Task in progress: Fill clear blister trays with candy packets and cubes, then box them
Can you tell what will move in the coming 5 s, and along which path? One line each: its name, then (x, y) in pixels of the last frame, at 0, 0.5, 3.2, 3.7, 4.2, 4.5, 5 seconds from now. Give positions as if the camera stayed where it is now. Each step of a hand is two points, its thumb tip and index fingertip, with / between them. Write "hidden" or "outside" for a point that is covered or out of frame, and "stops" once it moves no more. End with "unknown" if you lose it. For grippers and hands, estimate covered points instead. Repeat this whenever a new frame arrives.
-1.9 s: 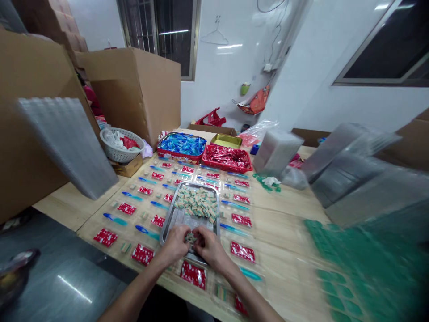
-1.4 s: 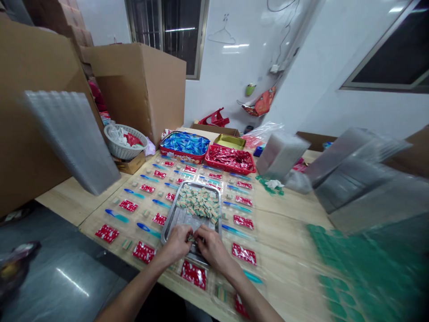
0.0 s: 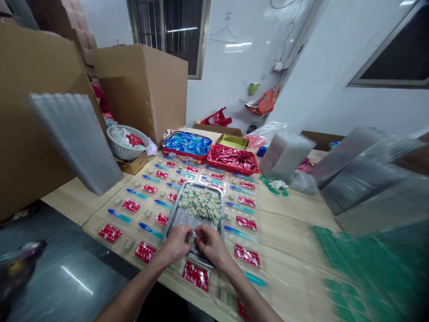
small bunch of green and tan cubes: (193, 236) (191, 239) (96, 225) stops
right hand: (200, 241)/(194, 236) (198, 244)/(191, 238) (99, 225)/(98, 226) (101, 224)/(98, 226) (124, 229)/(118, 227) (217, 216)/(214, 216) (213, 216)/(212, 212)

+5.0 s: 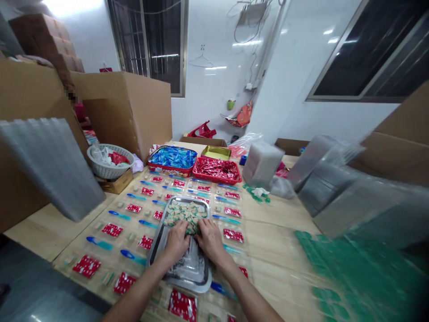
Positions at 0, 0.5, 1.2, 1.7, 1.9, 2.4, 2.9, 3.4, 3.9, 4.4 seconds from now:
small bunch of green and tan cubes: hidden hidden (183, 247) (183, 242) (183, 251) (178, 263) stops
left hand: (186, 235)/(191, 228) (180, 239)/(184, 235) (181, 255)/(181, 245) (180, 249)/(182, 240) (178, 258)/(183, 252) (170, 272)/(178, 263) (172, 272)/(180, 265) stops
right hand: (199, 233)/(198, 228) (202, 230)/(197, 231) (183, 248)/(185, 247) (183, 248)/(184, 243) (185, 256)/(182, 254) (185, 269)/(177, 267) (185, 272)/(174, 266) (183, 274)/(178, 268) (187, 270)/(180, 266) (186, 265)/(180, 267)

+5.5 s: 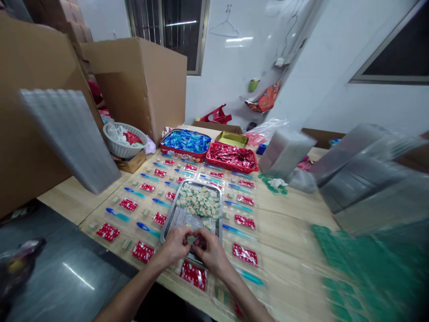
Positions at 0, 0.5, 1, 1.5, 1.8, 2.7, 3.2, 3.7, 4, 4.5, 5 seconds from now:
metal tray of green and tan cubes: (195, 218) (195, 218) (195, 218) (195, 218) (195, 218) (197, 220) (197, 222) (182, 218) (155, 215) (148, 213) (151, 213)
small bunch of green and tan cubes: (191, 240) (191, 240) (190, 240) (189, 240) (189, 237) (216, 228) (214, 229) (198, 226) (171, 224) (163, 219) (201, 183)
left hand: (187, 245)/(193, 240) (185, 244)/(192, 240) (185, 245)/(191, 240) (184, 245)/(192, 238) (183, 244)/(191, 227) (168, 216)/(173, 212) (173, 215)/(171, 201) (155, 212)/(157, 203) (129, 211)/(130, 210) (125, 207)/(123, 209) unknown
right hand: (198, 248)/(193, 239) (200, 247)/(194, 241) (197, 248)/(192, 241) (197, 247)/(190, 241) (197, 248)/(187, 241) (215, 232)/(214, 230) (210, 231)/(212, 231) (194, 229)/(197, 228) (171, 230)/(171, 227) (161, 227)/(162, 220) (199, 187)/(202, 184)

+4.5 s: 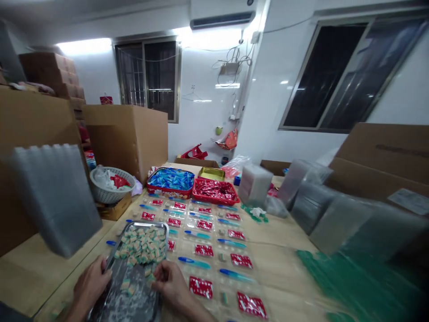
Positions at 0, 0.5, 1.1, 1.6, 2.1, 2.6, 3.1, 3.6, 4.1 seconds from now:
small bunch of green and tan cubes: (155, 276) (191, 223) (191, 219) (189, 220) hidden hidden hidden hidden hidden
right hand: (153, 289)/(154, 278) (190, 227)/(192, 224) (193, 222)/(190, 221) (193, 221)/(190, 222) (174, 236)/(172, 240) (159, 262)/(158, 262) (152, 269)/(148, 276) (151, 273)/(146, 274) (153, 280)/(147, 284)

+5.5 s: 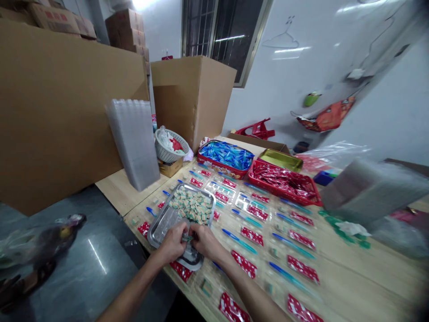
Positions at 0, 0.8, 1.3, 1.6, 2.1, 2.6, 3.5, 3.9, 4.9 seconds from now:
small bunch of green and tan cubes: (188, 237) (188, 237) (188, 237) (188, 236) (187, 236) (187, 233) (234, 219) (233, 218) (230, 223)
left hand: (182, 243)/(187, 237) (183, 244)/(189, 236) (183, 243)/(188, 238) (183, 243)/(188, 239) (182, 242)/(188, 238) (187, 239)/(187, 228) (186, 231)/(183, 228) (185, 232)/(183, 229) (183, 233)/(187, 233)
right hand: (196, 242)/(190, 239) (194, 243)/(191, 240) (196, 242)/(190, 237) (196, 241)/(190, 235) (193, 244)/(187, 237) (192, 240)/(187, 239) (238, 222)/(232, 221) (237, 224)/(234, 226) (200, 236)/(196, 231)

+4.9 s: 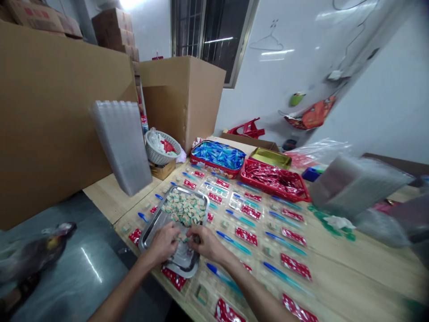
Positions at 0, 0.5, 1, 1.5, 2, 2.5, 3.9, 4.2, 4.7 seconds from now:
small bunch of green and tan cubes: hidden hidden hidden hidden (183, 234) (180, 236) (181, 241) stops
left hand: (176, 239)/(180, 238) (174, 235)/(180, 234) (172, 235)/(174, 236) (171, 235)/(175, 234) (173, 237)/(178, 235) (171, 244)/(175, 243) (173, 244)/(179, 239) (175, 247)/(183, 241) (175, 248)/(182, 245)
right hand: (194, 241)/(189, 236) (189, 224)/(186, 227) (192, 229)/(187, 231) (195, 234)/(192, 234) (194, 242)/(190, 241) (188, 237)/(183, 235) (186, 247)/(182, 244) (187, 250)/(180, 246) (191, 245)/(185, 243)

